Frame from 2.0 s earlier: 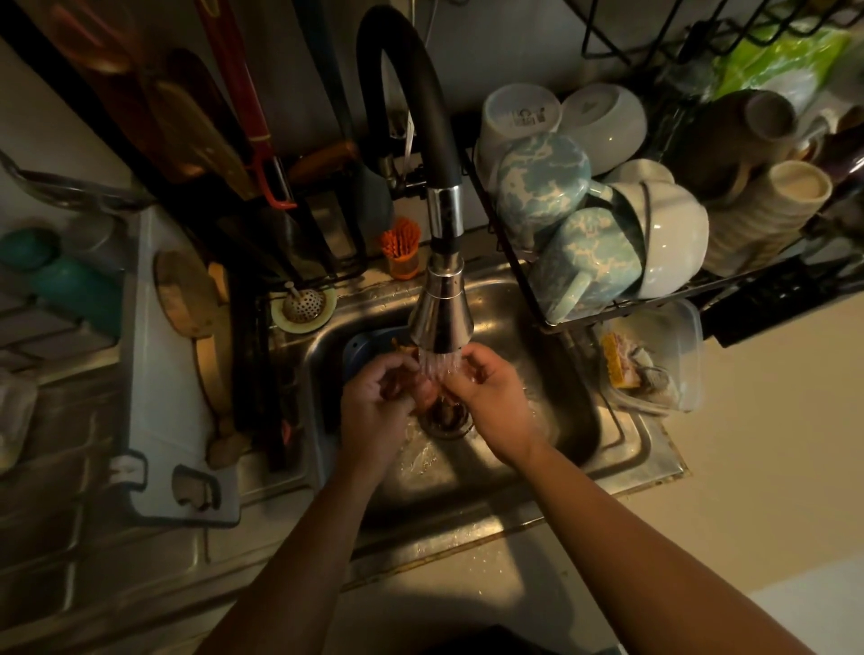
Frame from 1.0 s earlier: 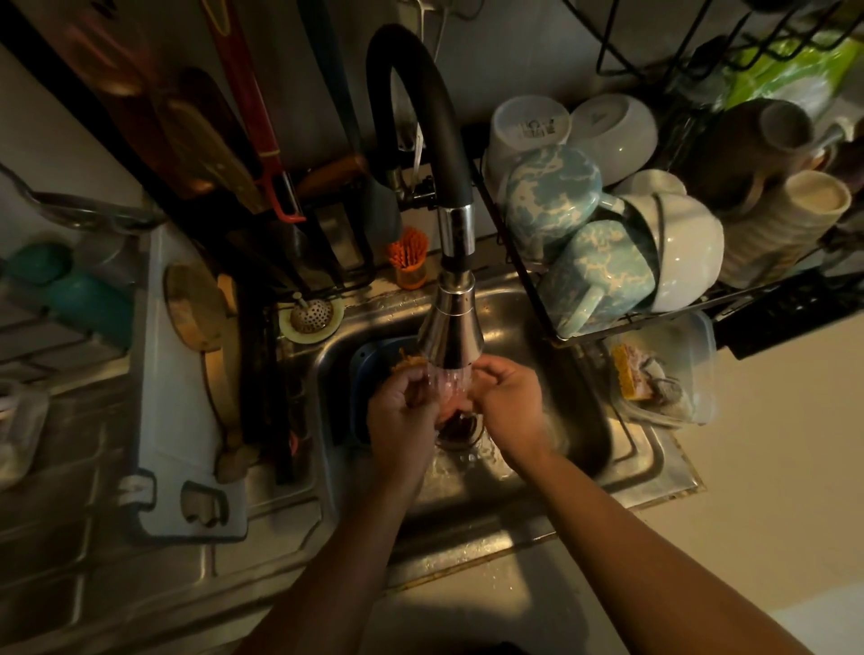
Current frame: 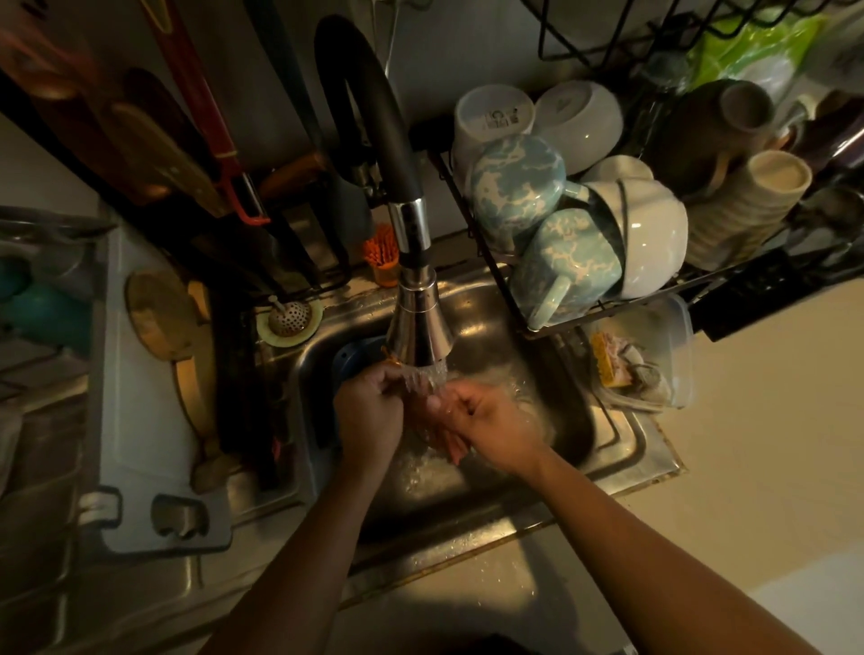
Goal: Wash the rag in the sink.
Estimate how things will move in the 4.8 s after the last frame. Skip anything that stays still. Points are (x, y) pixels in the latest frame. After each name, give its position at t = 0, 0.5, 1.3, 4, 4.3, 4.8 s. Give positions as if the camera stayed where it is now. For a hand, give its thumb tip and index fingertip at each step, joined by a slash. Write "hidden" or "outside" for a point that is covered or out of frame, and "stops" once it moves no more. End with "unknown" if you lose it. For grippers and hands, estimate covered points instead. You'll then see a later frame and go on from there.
pink rag: (435, 421) (434, 408) (424, 414) (435, 395) (442, 399) (431, 415)
left hand: (396, 388)/(415, 372) (418, 380)/(424, 376) (395, 384)/(406, 366) (399, 195)/(405, 189) (395, 263)/(400, 241) (417, 411)/(414, 382)
right hand: (435, 400)/(434, 418) (444, 378)/(431, 385) (427, 399)/(432, 409) (437, 410)/(441, 375) (439, 405)/(444, 370) (451, 403)/(441, 392)

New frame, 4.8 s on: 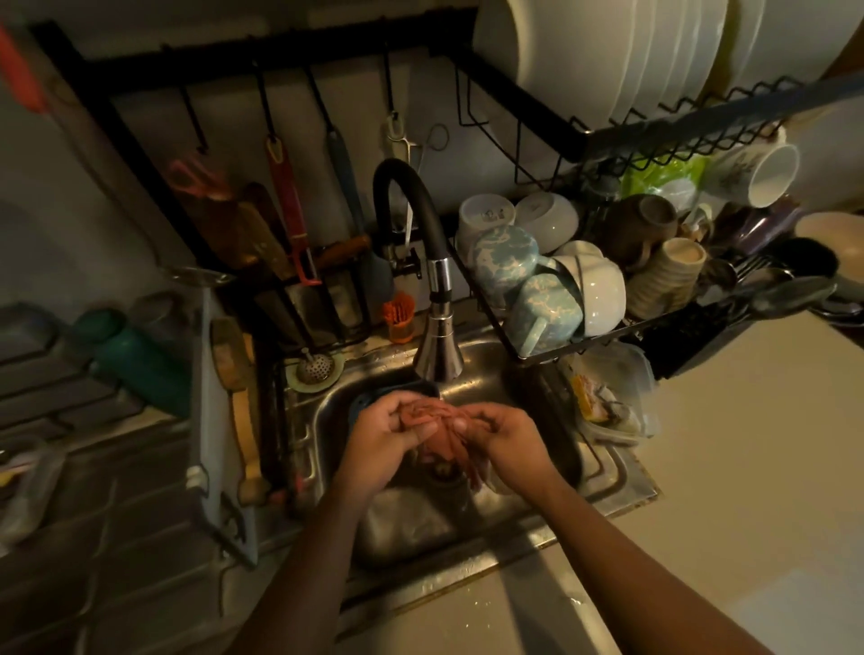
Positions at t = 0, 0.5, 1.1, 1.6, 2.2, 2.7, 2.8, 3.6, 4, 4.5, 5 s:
pink rag: (444, 432) (438, 436) (402, 426) (414, 455) (407, 443) (403, 454) (394, 445) (407, 450) (409, 483) (405, 469) (400, 459)
left hand: (433, 428)/(431, 404) (427, 419)/(426, 398) (396, 422)/(393, 408) (406, 449)/(412, 443) (412, 456)/(413, 444) (389, 445)/(394, 428) (381, 435)/(380, 418) (396, 448)/(394, 427) (383, 443)/(387, 437) (383, 455)/(392, 444) (371, 438)/(375, 436)
right hand: (459, 423)/(451, 415) (439, 430)/(444, 404) (421, 433)/(421, 415) (427, 432)/(423, 428) (424, 430)/(418, 428) (425, 437)/(418, 435) (427, 446)/(423, 439) (428, 416)/(400, 412) (397, 461)/(393, 447) (392, 462)/(394, 443) (400, 438)/(393, 434)

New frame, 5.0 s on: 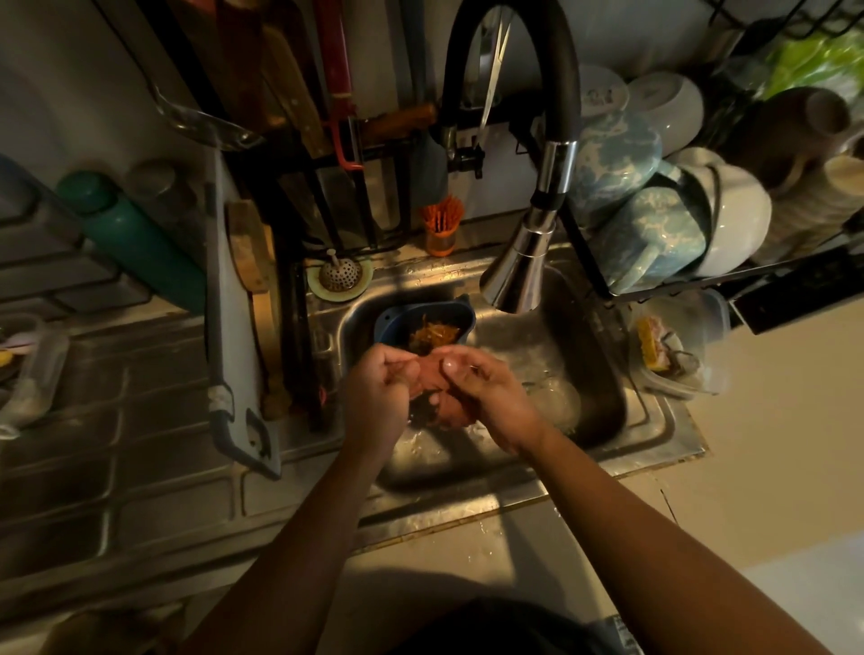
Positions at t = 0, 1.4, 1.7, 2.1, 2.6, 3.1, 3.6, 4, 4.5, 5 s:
pink rag: (441, 389) (458, 377) (459, 370) (461, 382) (462, 376) (471, 380) (475, 385) (472, 384) (452, 357) (459, 391)
left hand: (409, 363)/(415, 361) (425, 341)/(433, 341) (458, 360)/(456, 341) (452, 372)/(458, 375) (477, 389)/(465, 362) (459, 361)/(470, 363) (449, 355)/(456, 357) (452, 362)/(457, 365) (452, 372)/(432, 320) (424, 360)/(442, 346)
right hand: (444, 368)/(434, 360) (478, 382)/(470, 377) (478, 355)/(464, 350) (456, 375)/(463, 373) (465, 362)/(452, 358) (470, 374)/(479, 377) (484, 356)/(463, 360) (470, 380)/(478, 381) (465, 355)/(462, 339) (452, 373)/(454, 356)

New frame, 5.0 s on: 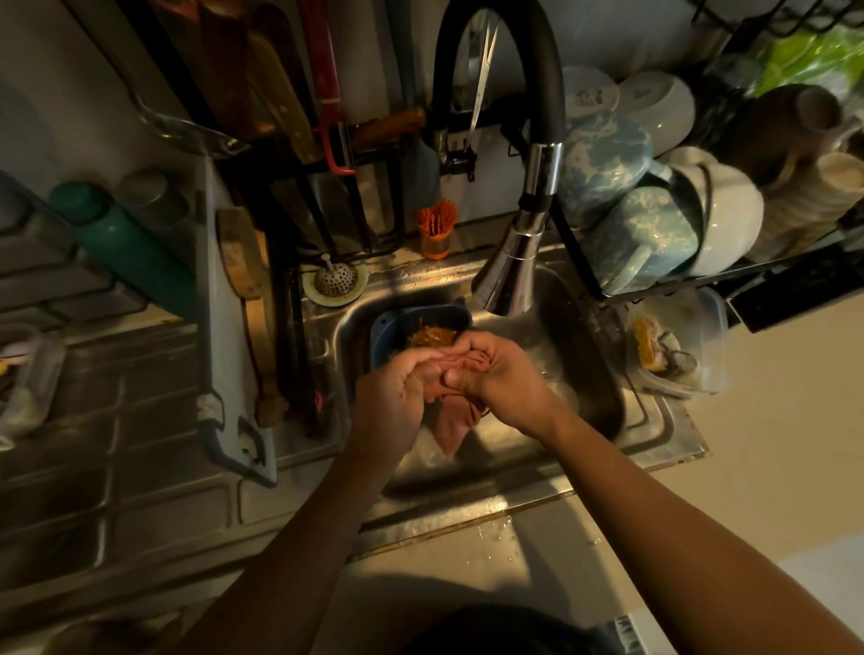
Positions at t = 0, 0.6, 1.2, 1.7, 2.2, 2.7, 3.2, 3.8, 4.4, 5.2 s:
pink rag: (454, 396) (460, 376) (460, 378) (461, 387) (457, 386) (457, 380) (453, 388) (434, 379) (444, 386) (447, 374)
left hand: (418, 364)/(436, 350) (467, 380)/(457, 346) (438, 367)/(449, 366) (455, 361)/(445, 351) (442, 379)/(454, 377) (445, 357)/(444, 346) (440, 367)/(439, 360) (436, 381)/(438, 370) (433, 372)/(435, 366) (444, 368)/(436, 365)
right hand: (447, 377)/(448, 360) (462, 355)/(463, 354) (457, 376)/(466, 376) (465, 375)/(462, 361) (461, 385)/(468, 390) (462, 387)/(471, 349) (442, 401)/(444, 361) (443, 380)/(443, 387) (443, 379)/(435, 377) (470, 354)/(451, 368)

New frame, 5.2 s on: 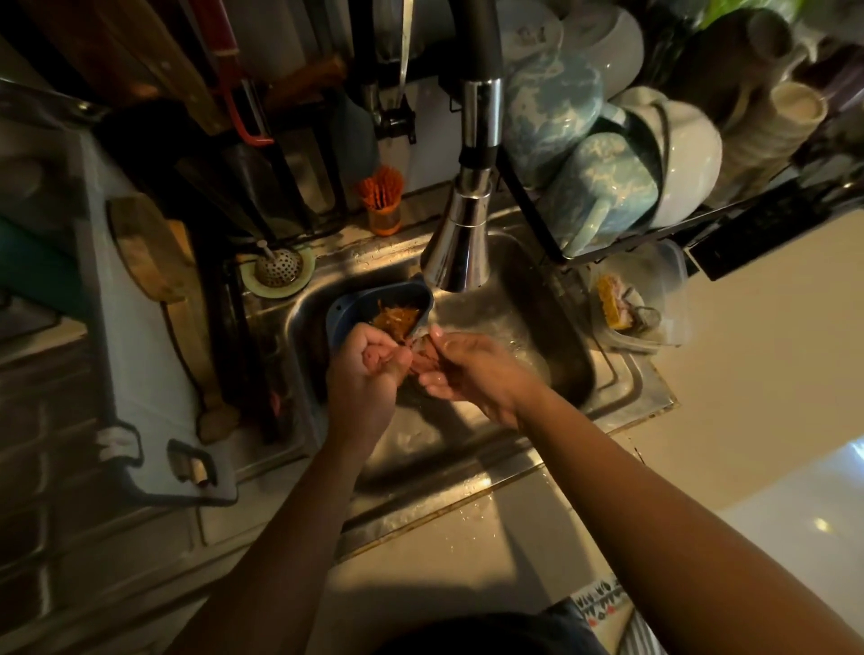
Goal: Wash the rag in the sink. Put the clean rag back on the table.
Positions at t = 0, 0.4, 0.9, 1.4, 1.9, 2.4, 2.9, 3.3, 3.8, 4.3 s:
pink rag: (409, 359) (408, 370) (394, 365) (410, 367) (744, 500) hidden hidden hidden hidden hidden
left hand: (405, 353)/(396, 351) (413, 364)/(405, 354) (394, 352)/(393, 349) (412, 350)/(407, 344) (737, 533)/(739, 454) unknown
right hand: (432, 335)/(413, 352) (422, 373)/(411, 363) (418, 360)/(412, 357) (435, 358)/(432, 354) (777, 510)/(783, 509) unknown

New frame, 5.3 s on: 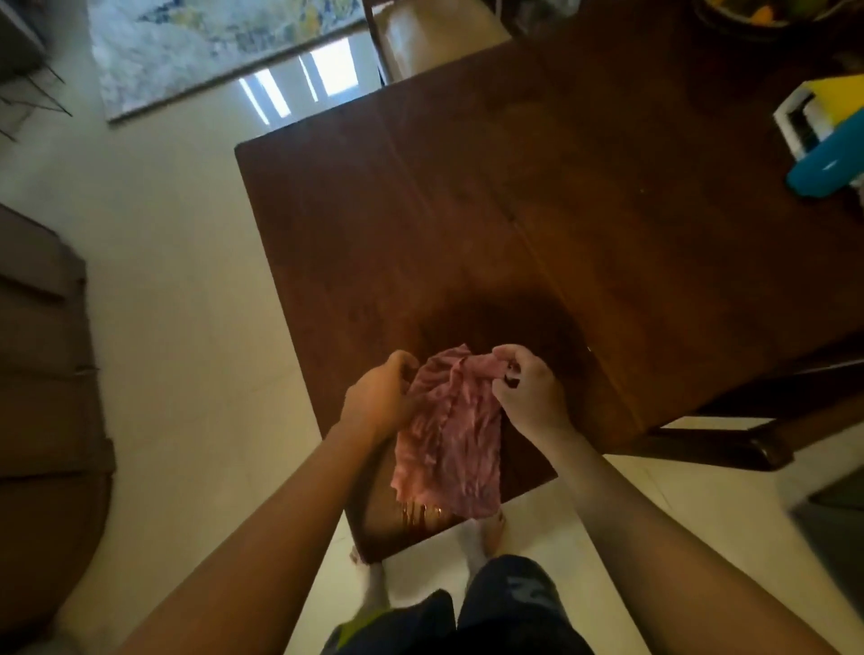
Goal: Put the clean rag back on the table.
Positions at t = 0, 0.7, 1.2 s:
pink rag: (450, 432) (419, 438) (402, 454)
left hand: (435, 386)/(421, 367) (388, 435)/(415, 388) (385, 439)/(402, 409)
right hand: (494, 378)/(492, 353) (405, 485)/(427, 468) (371, 494)/(377, 498)

